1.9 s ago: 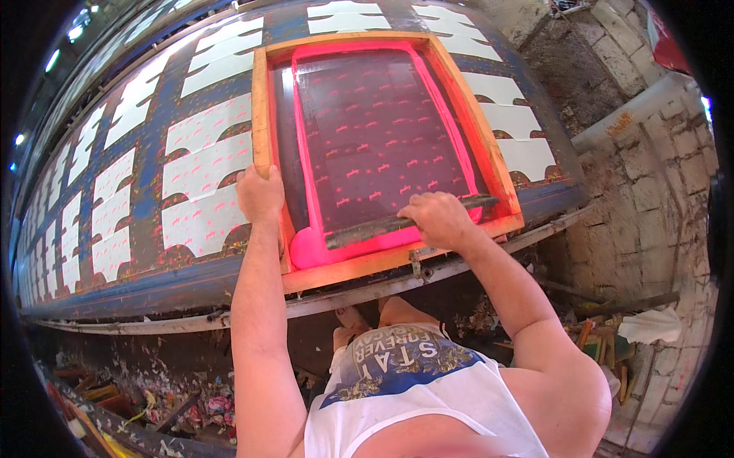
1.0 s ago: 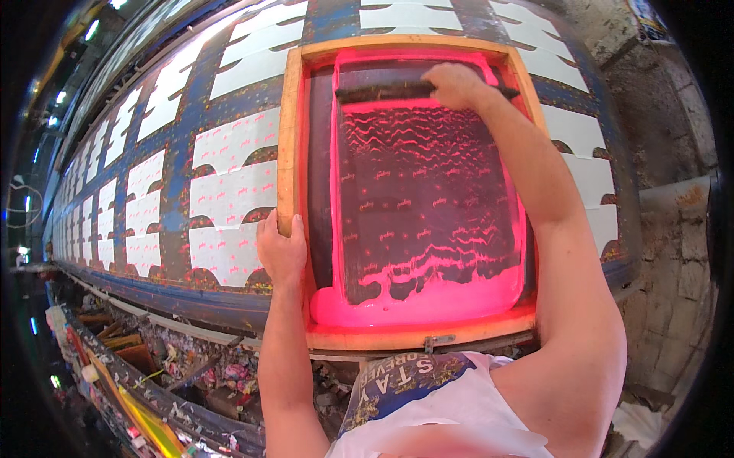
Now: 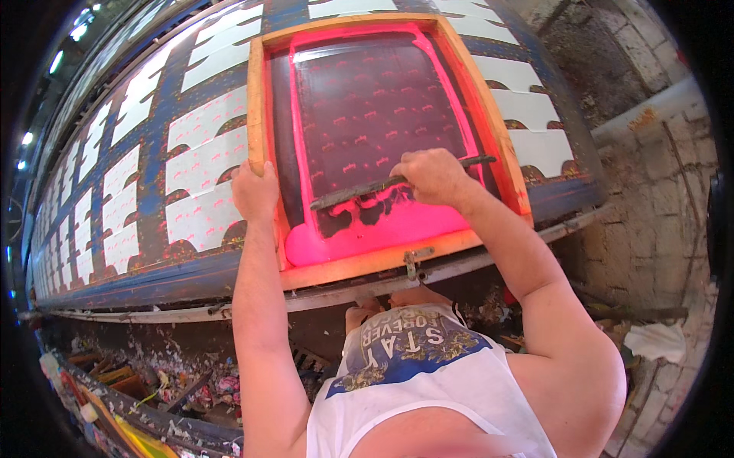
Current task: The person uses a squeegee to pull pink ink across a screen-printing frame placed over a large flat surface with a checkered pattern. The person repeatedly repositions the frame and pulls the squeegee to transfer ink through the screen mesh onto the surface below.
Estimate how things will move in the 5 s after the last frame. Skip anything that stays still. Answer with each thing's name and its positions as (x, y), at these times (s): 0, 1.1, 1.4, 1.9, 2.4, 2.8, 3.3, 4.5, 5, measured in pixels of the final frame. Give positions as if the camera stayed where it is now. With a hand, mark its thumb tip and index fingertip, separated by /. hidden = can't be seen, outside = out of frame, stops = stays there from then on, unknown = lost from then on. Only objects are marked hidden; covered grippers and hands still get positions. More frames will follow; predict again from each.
wooden screen-printing frame with pink-inked mesh: (376, 132) (388, 129) (381, 128) (392, 126) (456, 111) (508, 110) (517, 111) (514, 118) (512, 116)
dark paint-stained squeegee: (404, 181) (408, 243) (406, 247) (410, 248) (483, 219) (540, 209) (549, 209) (546, 197) (540, 172)
left hand: (267, 164)/(251, 164) (248, 165)/(235, 182) (258, 174)/(242, 185) (255, 181)/(245, 182) (305, 150)/(293, 150) (400, 142)/(382, 141) (425, 141)/(407, 140) (446, 127)/(427, 121) (450, 127)/(429, 120)
right hand: (413, 182)/(399, 177) (493, 163)/(498, 140) (485, 146)/(494, 118) (495, 133)/(494, 112) (540, 119)/(536, 103) (572, 132)/(571, 114) (575, 136)/(575, 119) (565, 202)/(555, 191) (556, 172)/(546, 167)

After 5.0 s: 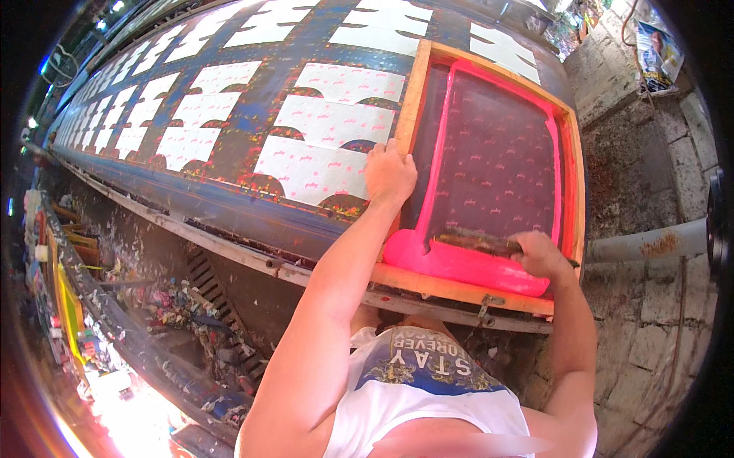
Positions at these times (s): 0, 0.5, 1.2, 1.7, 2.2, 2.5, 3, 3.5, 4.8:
wooden screen-printing frame with pink-inked mesh: (487, 172) (490, 173) (487, 183) (493, 188) (489, 181) (486, 176) (481, 173) (486, 186) (500, 182)
dark paint-stained squeegee: (499, 247) (518, 112) (509, 157) (483, 276) (496, 233) (515, 127) (512, 102) (498, 208) (471, 287)
left hand: (408, 157)/(392, 143) (394, 160)/(378, 145) (391, 155)/(375, 142) (397, 152)/(382, 138) (393, 155)/(377, 139) (389, 160)/(373, 144) (385, 161)/(371, 146) (393, 151)/(378, 139) (373, 149)/(347, 157)
right hand: (516, 255)/(507, 245) (519, 119)/(507, 109) (509, 162)/(500, 154) (490, 281)/(483, 265) (512, 240)/(505, 233) (521, 135)/(511, 129) (512, 109)/(503, 101) (507, 214)/(498, 202) (566, 244)/(569, 229)

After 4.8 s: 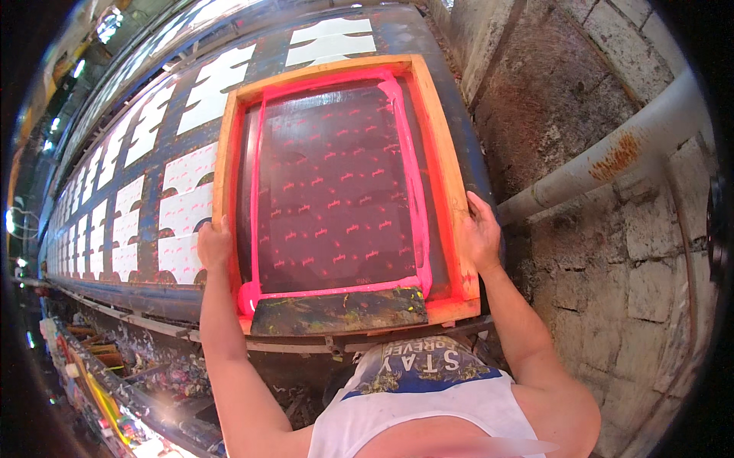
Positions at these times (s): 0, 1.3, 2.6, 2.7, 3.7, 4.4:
wooden screen-printing frame with pink-inked mesh: (342, 189) (381, 211) (399, 371) (399, 371) (352, 283) (330, 178)
dark paint-stained squeegee: (338, 313) (434, 355) (524, 337) (525, 336) (499, 256) (486, 196)
left hand: (225, 216)/(214, 229) (221, 315)/(212, 321) outside outside (409, 450)/outside (350, 387)/(328, 404)
right hand: (464, 217)/(468, 194) (505, 207)/(500, 168) (421, 237)/(379, 228) (421, 237)/(378, 229) (374, 144)/(341, 140) (388, 66)/(360, 68)

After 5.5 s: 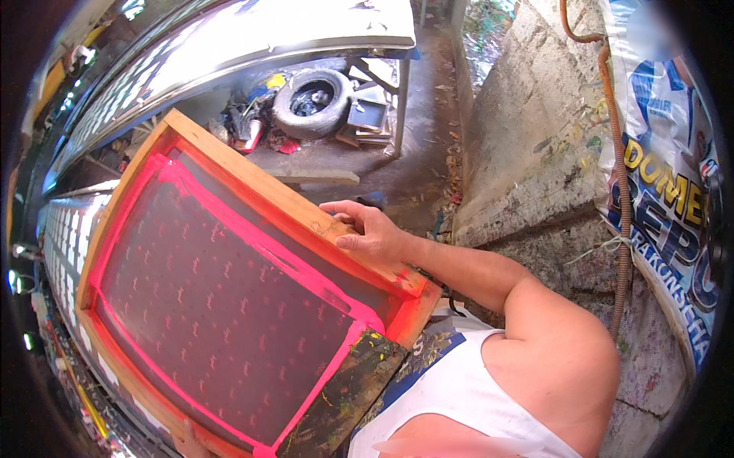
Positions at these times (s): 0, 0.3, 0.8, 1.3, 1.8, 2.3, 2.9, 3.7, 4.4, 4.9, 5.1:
wooden screen-printing frame with pink-inked mesh: (229, 300) (240, 238) (296, 100) (301, 74) (317, 39) (339, 26) (350, 13) outside outside outside outside
dark paint-stained squeegee: (342, 398) (339, 348) (397, 163) (405, 126) (398, 79) (427, 54) (431, 35) (431, 9) (427, 6) stops
left hand: (188, 413)/(172, 410) (195, 369)/(172, 367) (238, 196)/(195, 213) (203, 185)/(180, 200) (230, 125)/(211, 138) (287, 101)/(266, 116) (293, 80)/(276, 93) (321, 34)/(307, 42) (316, 30)/(300, 38) (324, 13)/(312, 17) (328, 17)/(317, 21)
right hand: (333, 244)/(321, 208) (350, 190)/(340, 158) (381, 84)/(366, 80) (395, 41)/(382, 38) (393, 15)/(382, 12) (403, 2)/(387, 2) outside outside stops

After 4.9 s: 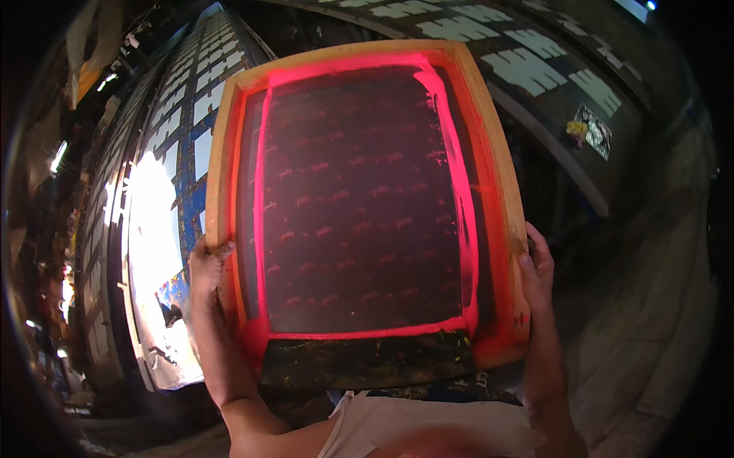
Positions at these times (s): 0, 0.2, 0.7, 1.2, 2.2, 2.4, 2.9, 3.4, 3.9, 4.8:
wooden screen-printing frame with pink-inked mesh: (361, 206) (376, 204) (361, 190) (303, 258) (225, 320) (222, 286) (226, 264) (222, 262) (230, 263) (242, 270)
dark paint-stained squeegee: (367, 360) (381, 353) (396, 333) (428, 344) (324, 286) (316, 250) (315, 223) (312, 221) (317, 227) (283, 227)
left hand: (230, 243)/(224, 232) (245, 243)/(240, 233) (248, 253)/(238, 246) (258, 396)/(247, 396) (292, 445)/(289, 451) (279, 406)/(276, 413) (274, 365)/(271, 376) (270, 361)/(267, 371) (283, 363)/(279, 375) (259, 366)/(261, 376)
right hand: (521, 254)/(525, 225) (530, 251)/(535, 221) (513, 207)/(512, 182) (417, 179)/(400, 158) (210, 221)/(201, 221) (220, 197)/(213, 197) (230, 173)/(223, 176) (226, 167)/(222, 174) (232, 171)/(225, 175) (280, 212)/(273, 226)

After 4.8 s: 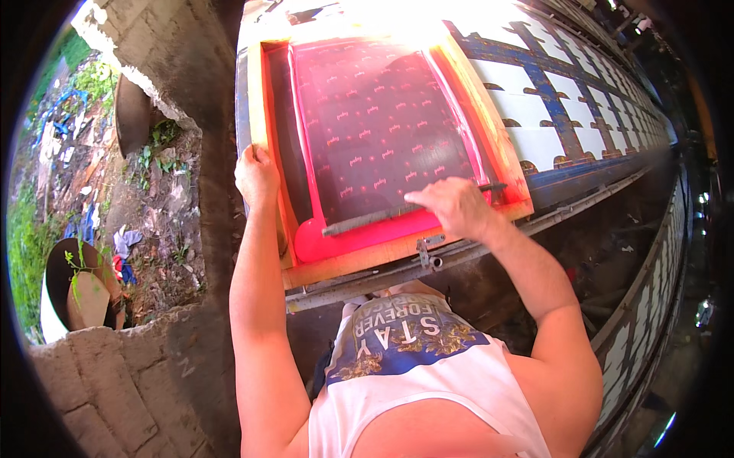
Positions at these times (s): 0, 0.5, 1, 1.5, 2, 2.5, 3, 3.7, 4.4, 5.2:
dark paint-stained squeegee: (413, 208) (414, 190) (403, 204) (373, 77) (361, 55) (399, 147) (423, 213) (367, 44) (384, 104) (417, 231)
left hand: (259, 149)/(251, 147) (266, 143)/(256, 136) (266, 146)/(254, 137) (262, 157)/(251, 149) (262, 160)/(251, 151) (266, 150)/(253, 140) (269, 149)/(255, 137) (265, 162)/(246, 154) (267, 157)/(246, 165) (264, 148)/(241, 156)
right hand: (432, 206)/(415, 196) (436, 185)/(414, 170) (417, 194)/(395, 188) (383, 76)/(367, 67) (372, 54)/(367, 51) (411, 145)/(399, 140) (437, 210)/(421, 207) (373, 43)/(368, 42) (393, 103)/(380, 100) (411, 250)/(410, 222)

